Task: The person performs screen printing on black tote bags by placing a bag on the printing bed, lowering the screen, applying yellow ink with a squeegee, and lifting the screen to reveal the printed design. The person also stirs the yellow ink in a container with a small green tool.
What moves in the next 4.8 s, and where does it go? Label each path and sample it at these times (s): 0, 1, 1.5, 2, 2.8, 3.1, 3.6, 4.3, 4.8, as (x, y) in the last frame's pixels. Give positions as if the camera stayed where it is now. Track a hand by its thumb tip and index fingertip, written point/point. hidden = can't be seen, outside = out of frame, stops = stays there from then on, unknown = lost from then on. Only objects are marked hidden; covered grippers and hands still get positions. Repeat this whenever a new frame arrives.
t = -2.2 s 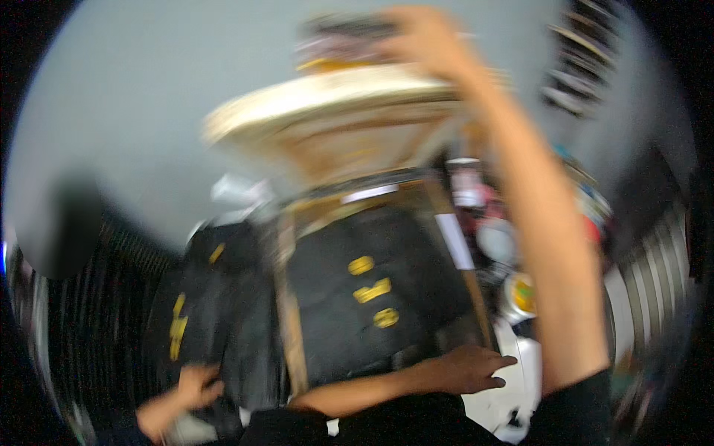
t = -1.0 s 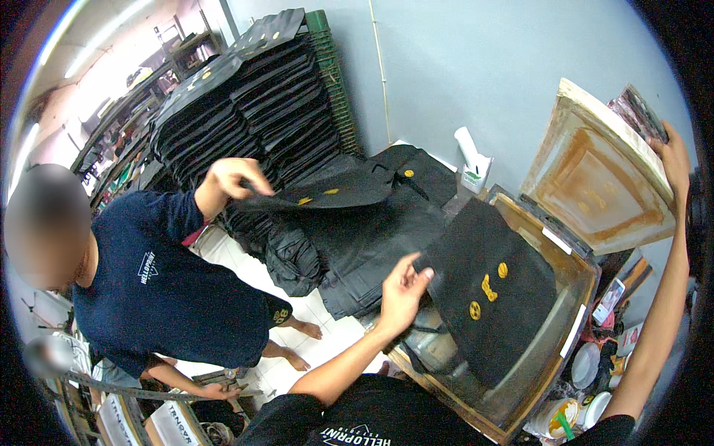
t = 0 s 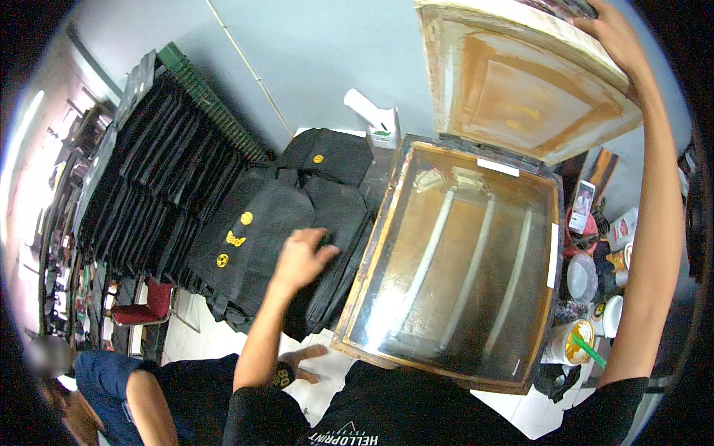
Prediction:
wooden screen printing frame: (519, 89) (516, 97) (518, 97) (514, 103) (512, 97) (509, 92) (511, 100) (523, 99) (523, 104)
squeegee: (563, 8) hidden hidden hidden hidden hidden hidden hidden outside
black tote bag: (332, 245) (316, 243) (315, 251) (386, 260) (457, 264) (460, 265) (458, 267) (449, 261) (453, 256)
left hand: (329, 248)/(318, 228) (316, 258)/(307, 251) (296, 254)/(282, 251) (442, 283)/(420, 288) (456, 257)/(447, 215) (454, 241)/(445, 224) (460, 241)/(447, 216) (507, 238)/(500, 201) (528, 239)/(509, 192)
right hand: (574, 19)/(575, 6) (573, 35)/(585, 28) (568, 34)/(575, 24) (568, 35)/(571, 24) (569, 27)/(566, 17) (565, 11)/(559, 3) (567, 24)/(559, 14) (576, 32)/(562, 20) (568, 25)/(561, 19)

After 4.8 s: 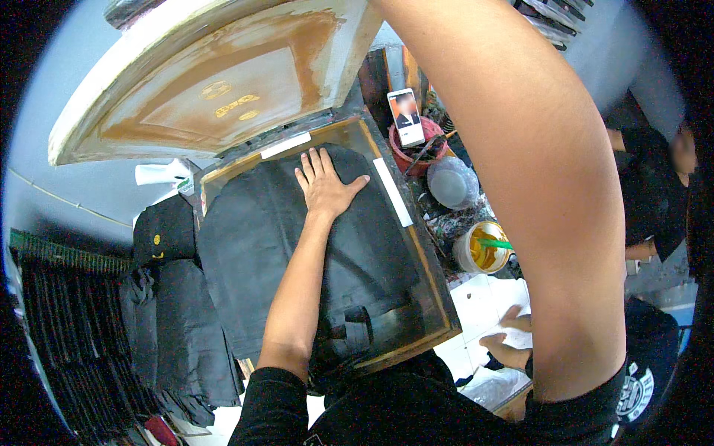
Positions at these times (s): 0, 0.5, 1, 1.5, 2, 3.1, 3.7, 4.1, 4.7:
wooden screen printing frame: (218, 87) (218, 89) (217, 88) (215, 96) (271, 245) (301, 233) (294, 233) stops
squeegee: (134, 9) (134, 9) (135, 10) (131, 20) (273, 238) (296, 234) (266, 173) (279, 208) (308, 303)
black tote bag: (303, 248) (303, 245) (304, 244) (306, 245) (301, 262) stops
left hand: (368, 179)/(321, 148) (370, 174)/(314, 146) (369, 173)/(312, 143) (360, 149)/(303, 130) (243, 343)/(273, 338) (288, 335)/(312, 345) (248, 178)/(234, 167) (269, 220)/(256, 209) (301, 321)/(287, 303)
right hand: outside outside outside outside (312, 247)/(318, 219) (318, 232)/(313, 225) (289, 175)/(296, 155) (302, 207)/(303, 190) (341, 300)/(337, 290)

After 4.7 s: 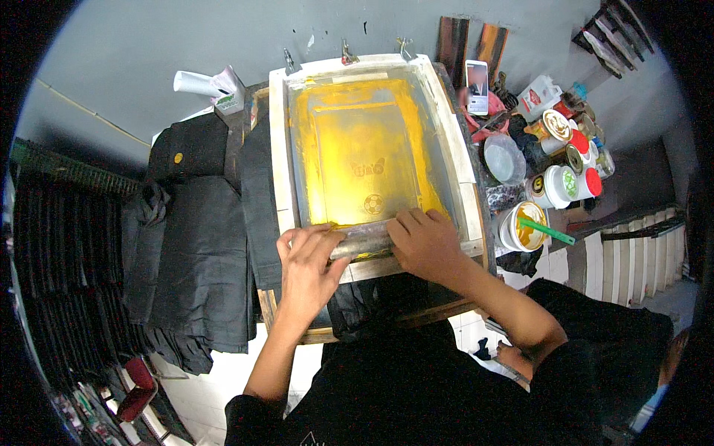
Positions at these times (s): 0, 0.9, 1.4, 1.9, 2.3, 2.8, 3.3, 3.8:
wooden screen printing frame: (368, 158) (372, 53) (329, 9) (319, 6) (316, 5) (353, 6) outside outside
squeegee: (363, 240) outside outside outside outside outside outside hidden
black tote bag: hidden hidden hidden hidden hidden (303, 156) (356, 187) (350, 183)
left hand: (350, 259)/(340, 236) (327, 270)/(323, 232) (297, 225)/(300, 219) (375, 337)/(380, 325) (405, 349)/(403, 340) (306, 278)/(302, 259) (377, 167)/(365, 140) (372, 107)/(370, 86)
right hand: (397, 243)/(397, 231) outside outside outside outside outside outside unknown

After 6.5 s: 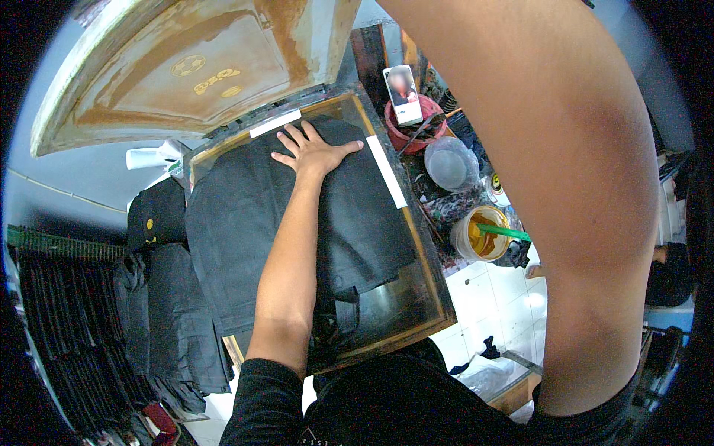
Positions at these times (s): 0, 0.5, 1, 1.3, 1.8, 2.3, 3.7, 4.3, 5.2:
wooden screen printing frame: hidden hidden (190, 66) (169, 115) (281, 218) (286, 213) (288, 211) (288, 211) (225, 100)
squeegee: hidden hidden hidden (99, 51) (287, 264) (279, 250) (268, 200) (309, 287) (122, 47)
black tote bag: hidden hidden (299, 223) (203, 252) (203, 252) (203, 252) (203, 252) (203, 252) (293, 229)

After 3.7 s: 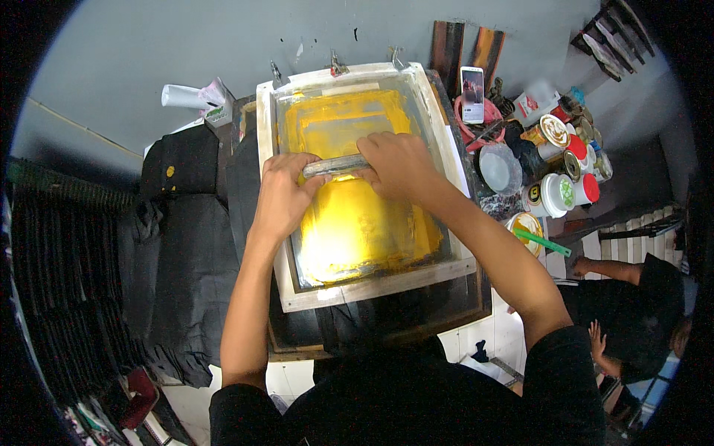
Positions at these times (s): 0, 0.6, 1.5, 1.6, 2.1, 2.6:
wooden screen printing frame: (359, 184) (359, 184) (338, 50) (336, 32) (310, 15) (312, 15)
squeegee: (338, 166) (367, 263) outside outside outside outside
black tote bag: (243, 195) (243, 195) (351, 201) (349, 198) (365, 207) (421, 266)
left hand: (323, 179)/(313, 162) (342, 301)/(323, 257) (426, 263)/(422, 240) (423, 256)/(420, 238) (435, 261)/(424, 258) (474, 333)/(468, 315)
right hand: (361, 172)/(370, 154) (390, 269)/(392, 261) outside outside outside outside

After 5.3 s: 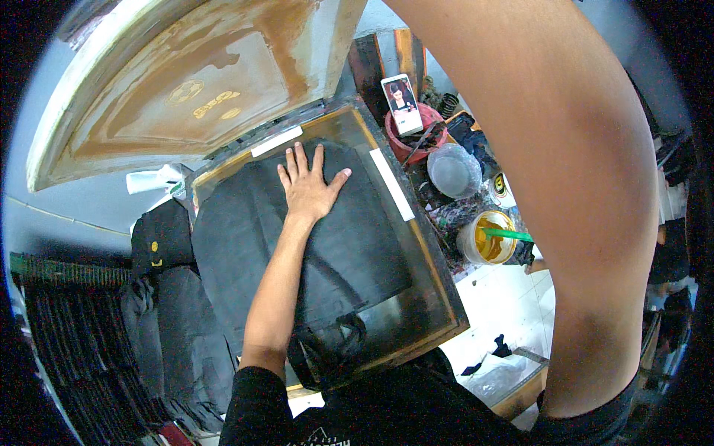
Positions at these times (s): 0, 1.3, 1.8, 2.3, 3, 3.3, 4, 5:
wooden screen printing frame: (190, 87) (197, 90) (198, 99) (299, 229) stops
squeegee: (84, 25) (92, 21) (94, 31) (271, 271) (295, 291) (271, 174) (264, 183) (320, 302)
black tote bag: (301, 251) hidden (303, 236) (210, 282) stops
right hand: outside outside outside (317, 275)/(311, 256) (327, 286)/(318, 280) (284, 170)/(283, 152) (288, 185)/(291, 167) (341, 306)/(339, 301)

